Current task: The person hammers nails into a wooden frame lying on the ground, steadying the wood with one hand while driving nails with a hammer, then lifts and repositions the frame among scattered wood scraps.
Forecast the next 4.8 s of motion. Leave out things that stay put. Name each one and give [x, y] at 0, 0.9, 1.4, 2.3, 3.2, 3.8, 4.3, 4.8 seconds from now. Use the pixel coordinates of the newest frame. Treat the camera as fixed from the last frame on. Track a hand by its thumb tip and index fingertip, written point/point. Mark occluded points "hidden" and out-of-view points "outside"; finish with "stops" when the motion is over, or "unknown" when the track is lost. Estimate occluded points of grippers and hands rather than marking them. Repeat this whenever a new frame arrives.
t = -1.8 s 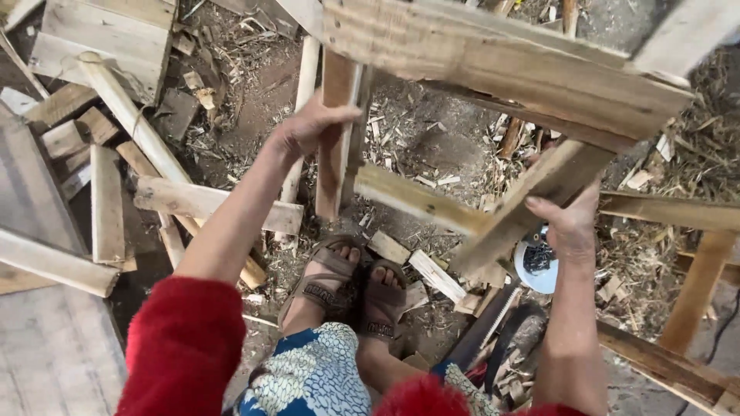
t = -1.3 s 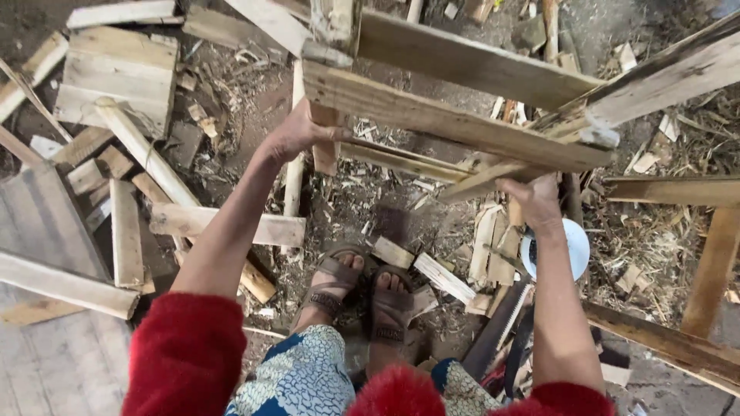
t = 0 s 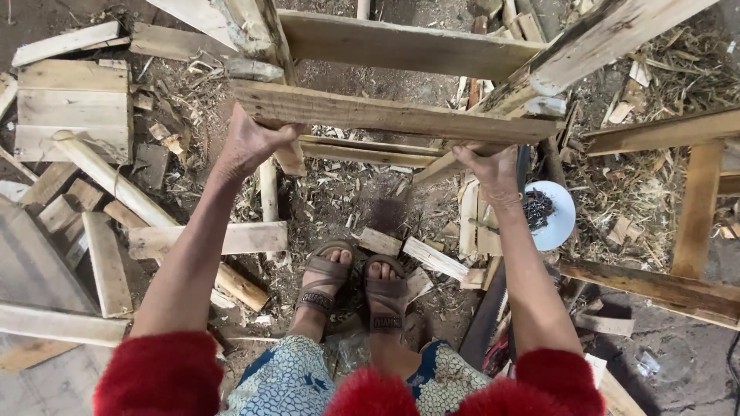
right hand: [440, 146]/[482, 114] [447, 146]/[486, 115] [431, 150]/[479, 110] [451, 153]/[502, 104] [439, 146]/[481, 108] [438, 146]/[487, 109] stops

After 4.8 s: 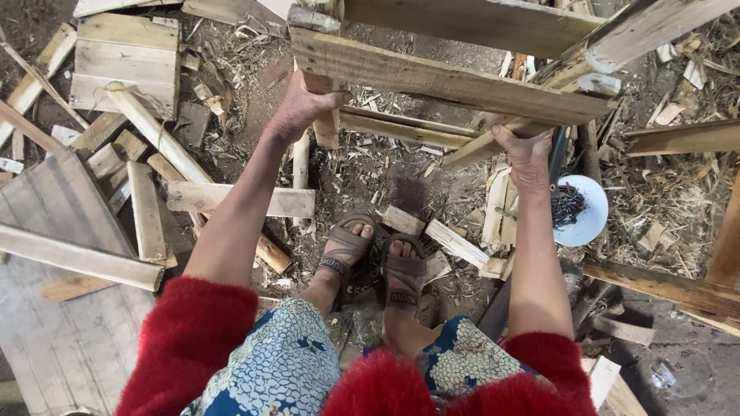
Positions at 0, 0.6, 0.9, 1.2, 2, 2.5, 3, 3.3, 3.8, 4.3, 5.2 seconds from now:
wooden chair frame: [457, 81] [460, 78] [456, 73] [454, 63] [443, 50] [437, 54] [430, 52] [428, 57] [437, 54] [452, 60] [462, 51]
long whitish plank: [67, 257] [67, 257] [67, 257] [67, 257] [67, 257] [67, 257] [14, 250] [28, 230] [71, 210] stops
brown slat with pointed end: [83, 284] [83, 284] [83, 284] [83, 284] [83, 284] [83, 284] [65, 279] [91, 276] stops
long thick pale pole: [194, 173] [194, 173] [194, 173] [194, 173] [194, 173] [194, 173] [194, 173] [194, 173] [193, 164] [179, 164] [186, 155]
left hand: [349, 99]/[344, 67] [349, 98]/[341, 71] [335, 107]/[315, 44] [260, 214]/[258, 207] [173, 264]/[138, 263] [125, 313]/[113, 306] [130, 255]/[114, 263] [171, 224]/[138, 219] [262, 219]/[207, 217] [225, 263]/[182, 243] [286, 75]/[285, 66]
right hand: [493, 131]/[534, 92] [493, 130]/[553, 108] [494, 128]/[534, 91] [499, 126]/[529, 95] [511, 114]/[561, 114] [508, 122]/[542, 108] [500, 125]/[523, 107] [497, 130]/[521, 103] [498, 128]/[526, 96] [495, 130]/[522, 92] [484, 121]/[516, 82]

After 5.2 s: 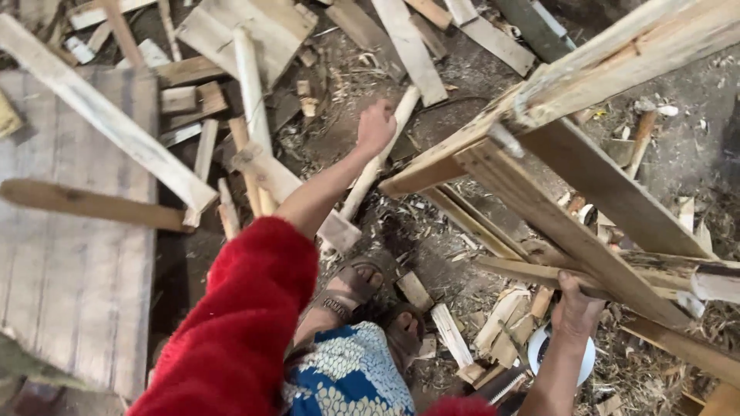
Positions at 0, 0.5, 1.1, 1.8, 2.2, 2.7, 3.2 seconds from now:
wooden chair frame: [572, 202] [559, 227] [557, 216] [578, 224] [565, 218] [552, 223] [551, 220]
flat pale board: [407, 44] [423, 51] [394, 42] [351, 156] [406, 230] [454, 272] [523, 289]
left hand: [390, 117]/[392, 108] [424, 70]/[411, 68] [385, 48]/[383, 51] [353, 231]/[338, 189] [429, 277]/[409, 247] [435, 318]/[423, 283] [515, 317]/[498, 281]

